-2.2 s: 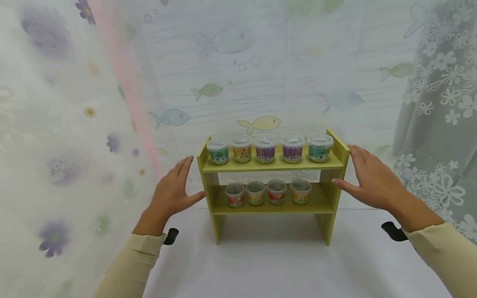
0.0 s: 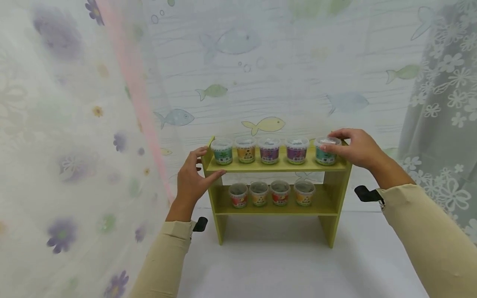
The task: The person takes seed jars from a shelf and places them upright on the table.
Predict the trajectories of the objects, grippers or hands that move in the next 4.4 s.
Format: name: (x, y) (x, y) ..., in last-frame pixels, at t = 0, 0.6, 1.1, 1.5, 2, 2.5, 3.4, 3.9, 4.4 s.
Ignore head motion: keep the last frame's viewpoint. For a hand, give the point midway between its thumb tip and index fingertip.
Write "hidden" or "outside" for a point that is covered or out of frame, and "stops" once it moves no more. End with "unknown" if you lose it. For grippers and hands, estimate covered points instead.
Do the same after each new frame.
teal-label seed jar: (326, 151) (327, 153) (329, 153) (326, 154) (313, 168) (284, 200) (252, 242) (238, 257) (231, 264)
right hand: (323, 141) (323, 143) (325, 143) (323, 146) (309, 162) (280, 196) (245, 239) (232, 254) (225, 262)

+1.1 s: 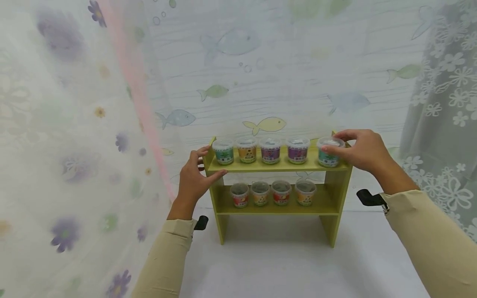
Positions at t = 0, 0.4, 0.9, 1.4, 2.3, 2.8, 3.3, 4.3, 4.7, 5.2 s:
teal-label seed jar: (329, 152) (327, 153) (313, 168) (285, 199) (253, 241) (239, 256) (232, 264) (230, 265) stops
right hand: (326, 143) (324, 145) (310, 162) (281, 196) (247, 238) (234, 253) (227, 262) (225, 263) stops

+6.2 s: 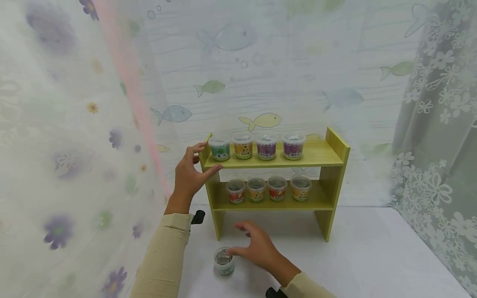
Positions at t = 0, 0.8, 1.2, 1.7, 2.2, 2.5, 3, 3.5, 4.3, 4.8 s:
right hand: (227, 238) (234, 220) (240, 210) (246, 199) (255, 182) (265, 170) (285, 150) (291, 136) stops

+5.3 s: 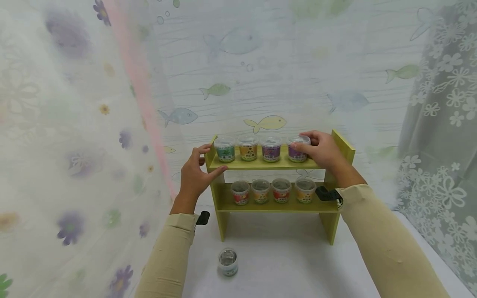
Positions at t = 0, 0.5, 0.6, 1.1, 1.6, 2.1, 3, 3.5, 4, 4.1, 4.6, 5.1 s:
purple-label seed jar: (298, 148) (298, 149) (299, 149) (299, 150) (298, 151) (299, 151) (292, 166) (279, 193) (267, 223) (265, 227) (260, 241) (258, 251)
right hand: (293, 139) (294, 139) (294, 139) (294, 141) (294, 142) (294, 142) (288, 160) (276, 190) (263, 220) (261, 224) (257, 239) (253, 248)

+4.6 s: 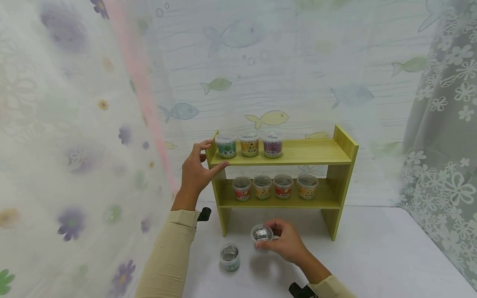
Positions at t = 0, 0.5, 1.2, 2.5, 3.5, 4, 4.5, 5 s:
purple-label seed jar: (262, 238) (259, 248) (253, 257) stops
right hand: (258, 235) (254, 245) (249, 252) (247, 255) (246, 255) (246, 249) (250, 233) (254, 218)

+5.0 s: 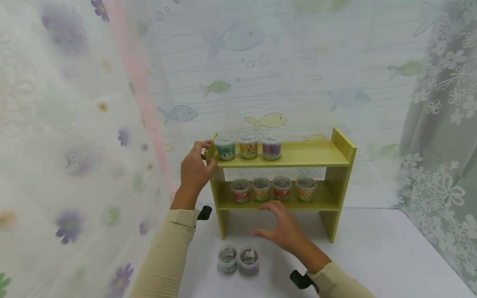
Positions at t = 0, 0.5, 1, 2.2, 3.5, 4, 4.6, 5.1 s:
right hand: (253, 220) (256, 204) (260, 189) (267, 136) stops

